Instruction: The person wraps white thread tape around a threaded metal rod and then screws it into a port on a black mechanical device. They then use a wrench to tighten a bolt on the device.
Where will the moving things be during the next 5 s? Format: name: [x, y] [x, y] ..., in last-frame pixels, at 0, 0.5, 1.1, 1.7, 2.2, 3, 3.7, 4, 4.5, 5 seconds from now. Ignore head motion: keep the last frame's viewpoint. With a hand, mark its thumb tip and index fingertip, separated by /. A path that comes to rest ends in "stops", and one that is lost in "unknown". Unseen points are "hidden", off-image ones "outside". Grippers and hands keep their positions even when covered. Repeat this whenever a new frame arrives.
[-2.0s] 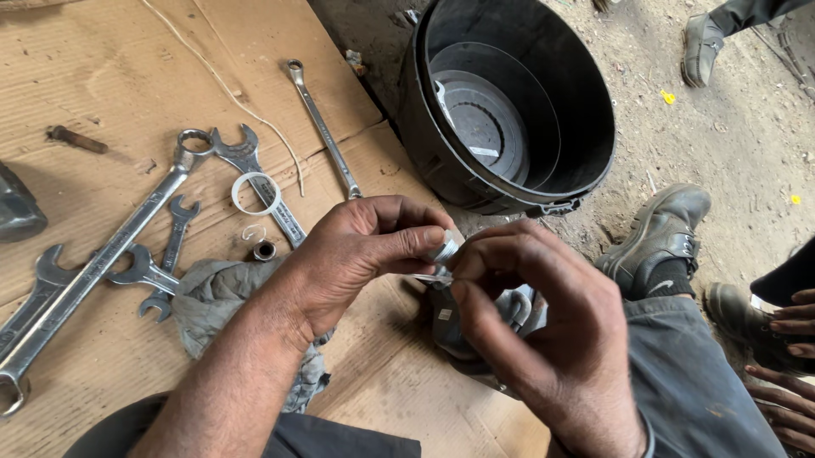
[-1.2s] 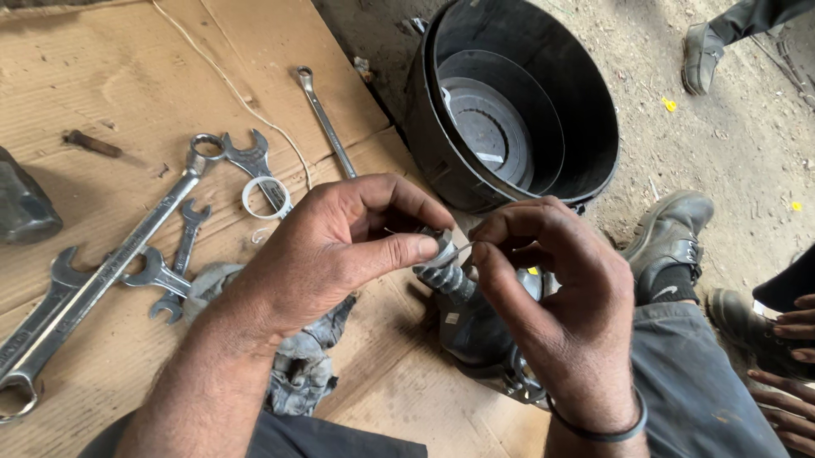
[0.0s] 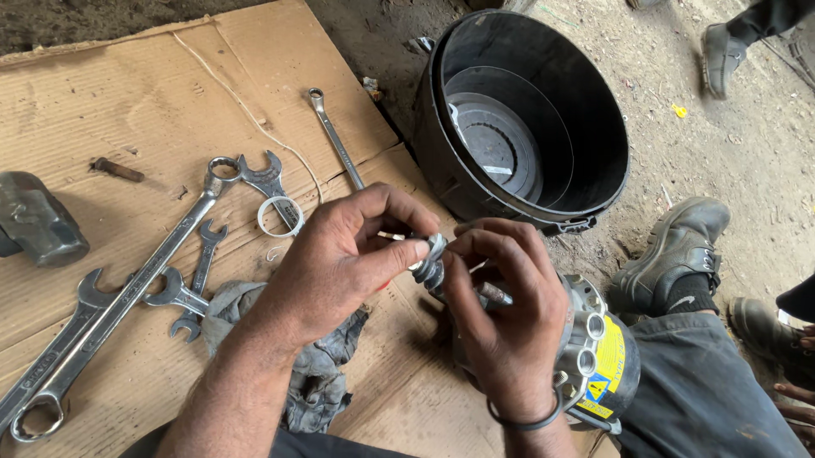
threaded metal hex fitting: [430, 251] [438, 259] [437, 255] [381, 217] [384, 214] [289, 192] [334, 201] [347, 204] [353, 211] [343, 211]
red spool of white thread tape: [369, 273] [369, 273] [369, 273] [369, 273] [371, 267] [448, 346] [578, 371] [605, 367] [602, 372] [596, 358]
left hand: [422, 250]/[426, 235] [430, 261]/[435, 254] [427, 260]/[434, 244] [389, 221]/[388, 206] [380, 209]/[394, 197] [272, 167]/[306, 166] [326, 173]/[355, 187] [348, 178]/[368, 193] [349, 178]/[374, 206] [340, 180]/[352, 202]
right hand: [450, 255]/[461, 243] [463, 251]/[455, 245] [458, 251]/[453, 241] [420, 283]/[412, 281] [372, 278]/[390, 281] [453, 361]/[461, 317] [578, 400]/[585, 345] [603, 394]/[607, 344] [600, 392]/[602, 336] [564, 362]/[564, 319]

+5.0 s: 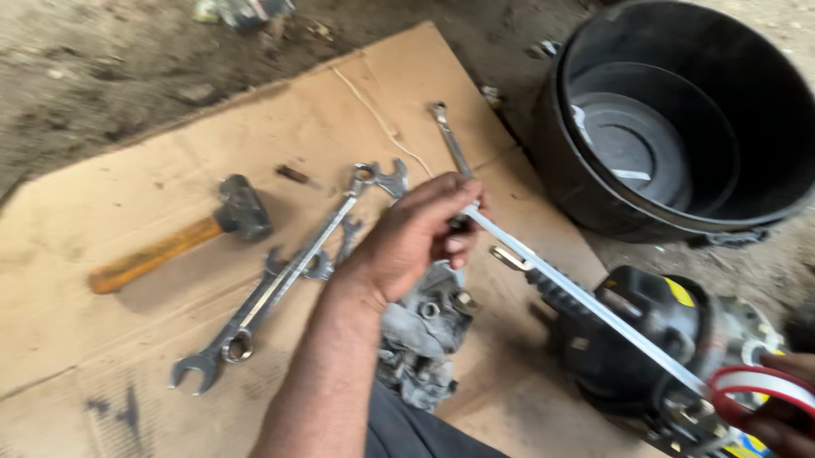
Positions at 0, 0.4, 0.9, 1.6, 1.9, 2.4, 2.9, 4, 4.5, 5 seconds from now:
threaded metal hex fitting: [463, 212] [474, 211] [474, 209] [481, 213] [486, 217] [486, 216] [496, 219] [508, 227] [496, 216] [486, 214]
red spool of white thread tape: [762, 399] [784, 399] [774, 395] [764, 388] [794, 384] outside outside outside [804, 358] [789, 375]
left hand: [462, 186]/[472, 205] [471, 181]/[494, 213] [467, 174]/[492, 213] [475, 182]/[501, 219] [481, 187]/[505, 223] [479, 180]/[507, 226] [490, 183]/[517, 229] [501, 202]/[519, 233] [488, 191]/[508, 219] [479, 187]/[502, 222]
right hand: [717, 402]/[719, 351] outside/[809, 388] [796, 424]/[788, 386] [783, 413]/[778, 373] [814, 411]/[805, 367] outside outside outside outside [797, 426]/[808, 398]

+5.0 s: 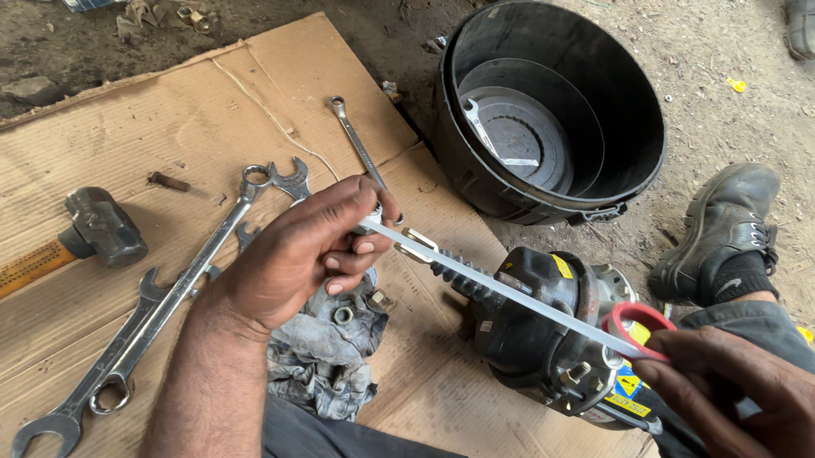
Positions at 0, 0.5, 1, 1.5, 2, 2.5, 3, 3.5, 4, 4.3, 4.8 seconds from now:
threaded metal hex fitting: [369, 218] [377, 223] [385, 227] [401, 236] [417, 248] [429, 253] [442, 265] [455, 275] [469, 280] [480, 292] [487, 294]
red spool of white thread tape: [641, 331] [637, 338] [630, 343] [628, 341] [635, 343] [615, 348] [604, 350] [599, 351] [593, 347] stops
left hand: [358, 191]/[388, 224] [366, 193]/[391, 225] [372, 194]/[398, 231] [389, 210]/[416, 239] [406, 212]/[433, 253] [422, 218]/[447, 261] [438, 229]/[462, 276] [455, 243]/[477, 285] [465, 250]/[487, 293] [474, 263]/[490, 297] [492, 285]/[502, 317]
right hand: [650, 373]/[656, 347] [649, 394]/[624, 364] [635, 373]/[641, 350] [639, 379]/[622, 355] [642, 385]/[620, 357] [615, 380]/[617, 362] [611, 389]/[600, 361] [603, 389]/[599, 365] [593, 384]/[588, 359] [599, 384]/[593, 359] [593, 381]/[592, 361]

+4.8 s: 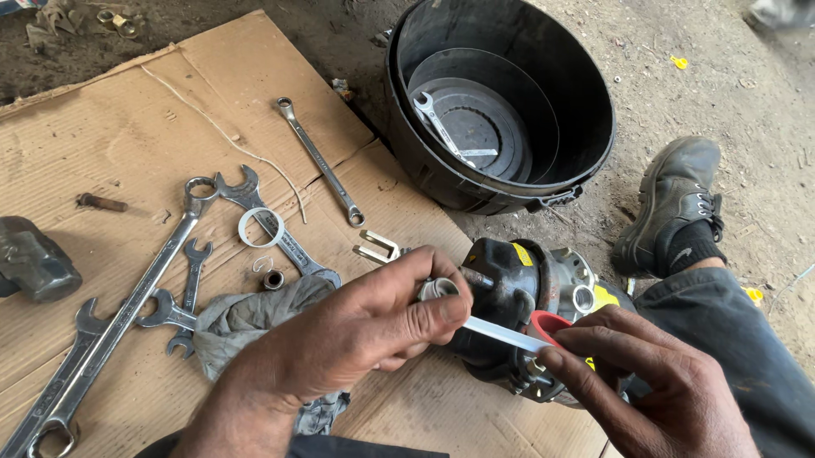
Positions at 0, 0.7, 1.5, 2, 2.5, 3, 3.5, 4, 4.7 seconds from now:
threaded metal hex fitting: [438, 294] [481, 362] [349, 218] [430, 283] [484, 327] [516, 298] [517, 292] [520, 297] [498, 343]
red spool of white thread tape: [555, 331] [572, 321] [454, 375] [400, 400] stops
left hand: [441, 284]/[456, 315] [491, 392]/[491, 371] [372, 214]/[357, 224] [443, 287]/[444, 265] [488, 324]/[471, 293] [505, 302]/[505, 286] [513, 306]/[506, 280] [514, 291]/[510, 286] [466, 320]/[447, 311]
right hand: [557, 367]/[556, 347] [591, 360]/[579, 340] [390, 425]/[393, 390] [486, 323]/[515, 262] [504, 350]/[520, 312] [531, 321]/[527, 289] [550, 314]/[530, 282] [520, 322]/[532, 284] [505, 365]/[520, 304]

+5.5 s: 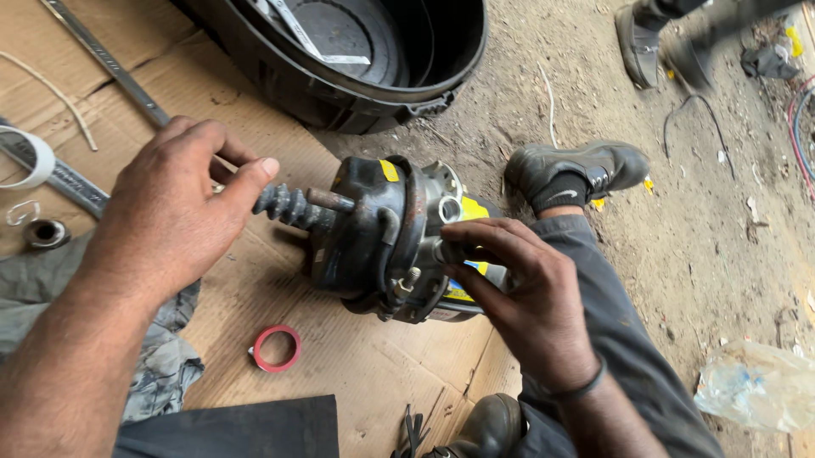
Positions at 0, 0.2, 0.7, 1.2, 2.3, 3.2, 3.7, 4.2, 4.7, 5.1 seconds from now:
threaded metal hex fitting: [452, 251] [447, 251] [443, 251] [439, 250] [421, 251] [436, 257] [434, 250] [441, 254] [428, 247] [433, 247]
left hand: [272, 173]/[242, 177] [268, 168]/[235, 177] [211, 137]/[184, 143] [227, 155]/[190, 160] [233, 154]/[199, 161] [227, 165]/[195, 167] [234, 158]/[198, 164] [229, 157]/[194, 166] [231, 157]/[194, 164] [234, 157]/[192, 157]
right hand: [450, 271]/[449, 235] [451, 274]/[445, 235] [419, 255]/[475, 272] [443, 275]/[432, 242] [421, 278]/[402, 243] [439, 290]/[437, 232] [457, 275]/[435, 242] [419, 240]/[424, 247] [429, 275]/[440, 238] [420, 224]/[468, 287]

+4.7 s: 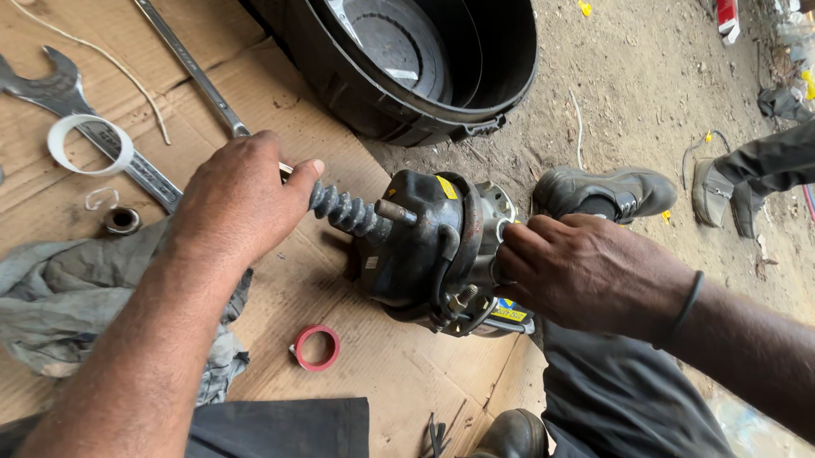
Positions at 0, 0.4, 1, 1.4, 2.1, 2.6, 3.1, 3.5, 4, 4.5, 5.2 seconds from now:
threaded metal hex fitting: [498, 271] [501, 271] [506, 270] [510, 270] [502, 255] stops
black brake chamber with yellow labels: [443, 252] [446, 255] [444, 251] [442, 252] [465, 243] stops
threaded metal hex fitting: hidden hidden hidden hidden [181, 263] [178, 247] [175, 229] [289, 218] [294, 210] [264, 228] [265, 207]
left hand: [315, 168]/[275, 171] [318, 169]/[275, 164] [318, 166]/[279, 168] [319, 170]/[279, 168] outside outside outside [182, 99]/[188, 165] [272, 190]/[271, 199] [246, 201]/[265, 205] [256, 192]/[263, 196]
right hand: [500, 298]/[510, 263] [490, 247]/[529, 312] [497, 293]/[521, 258] [485, 282]/[529, 283] [250, 331]/[267, 314] [132, 227]/[148, 206] [126, 239]/[127, 198] [294, 244]/[306, 199] [300, 241]/[316, 198] [295, 223]/[276, 200] [280, 234]/[292, 195]

